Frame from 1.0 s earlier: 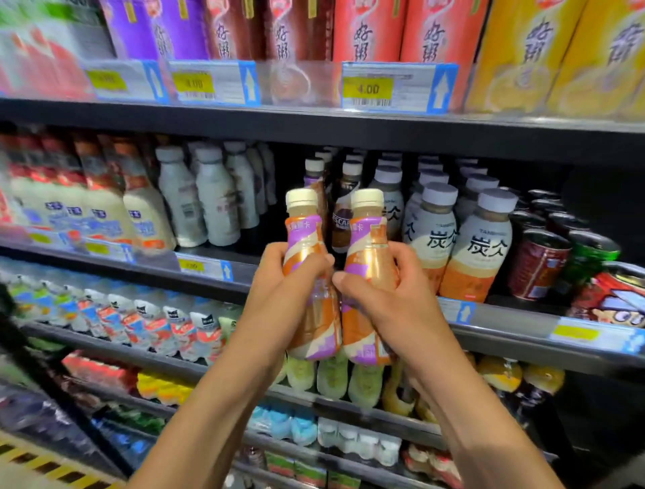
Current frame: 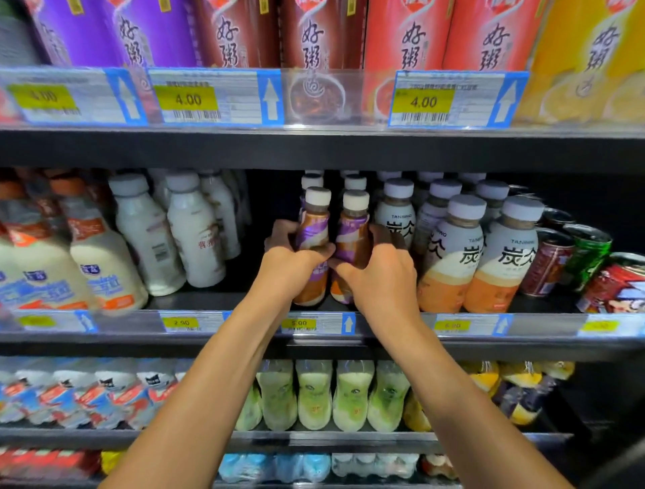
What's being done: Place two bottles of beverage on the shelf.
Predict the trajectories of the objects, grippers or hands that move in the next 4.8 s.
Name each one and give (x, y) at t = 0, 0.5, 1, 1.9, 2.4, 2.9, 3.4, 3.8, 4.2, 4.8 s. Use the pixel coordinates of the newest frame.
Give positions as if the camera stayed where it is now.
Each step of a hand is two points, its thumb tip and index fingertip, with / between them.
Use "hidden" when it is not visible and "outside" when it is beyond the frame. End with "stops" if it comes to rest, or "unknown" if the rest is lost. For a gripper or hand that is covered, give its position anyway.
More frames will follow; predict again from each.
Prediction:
left hand: (340, 245)/(310, 229) (333, 247)/(303, 226) (328, 234)/(298, 221) (483, 267)/(415, 256) (502, 274)/(429, 255) (467, 276)/(428, 259) stops
right hand: (336, 258)/(366, 271) (339, 259)/(365, 274) (378, 234)/(394, 244) (486, 275)/(512, 251) (499, 278)/(512, 251) (494, 280)/(517, 232) (487, 277)/(515, 240) (493, 279)/(518, 230) stops

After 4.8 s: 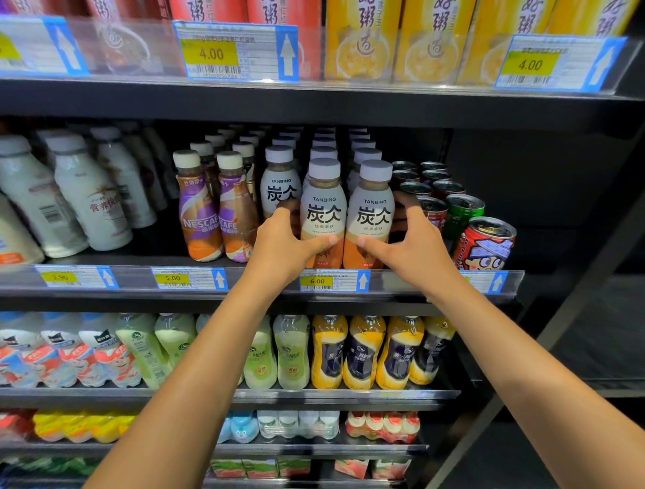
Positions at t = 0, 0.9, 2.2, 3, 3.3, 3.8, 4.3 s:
left hand: (337, 235)/(305, 221) (181, 192)/(187, 184) (211, 244)/(197, 207) (211, 245)/(195, 213) (213, 245)/(195, 213) stops
right hand: (357, 239)/(389, 195) (226, 185)/(252, 186) (223, 236)/(252, 236) (222, 240)/(244, 241) (219, 236)/(251, 230) (221, 237)/(252, 234) (221, 238)/(255, 233)

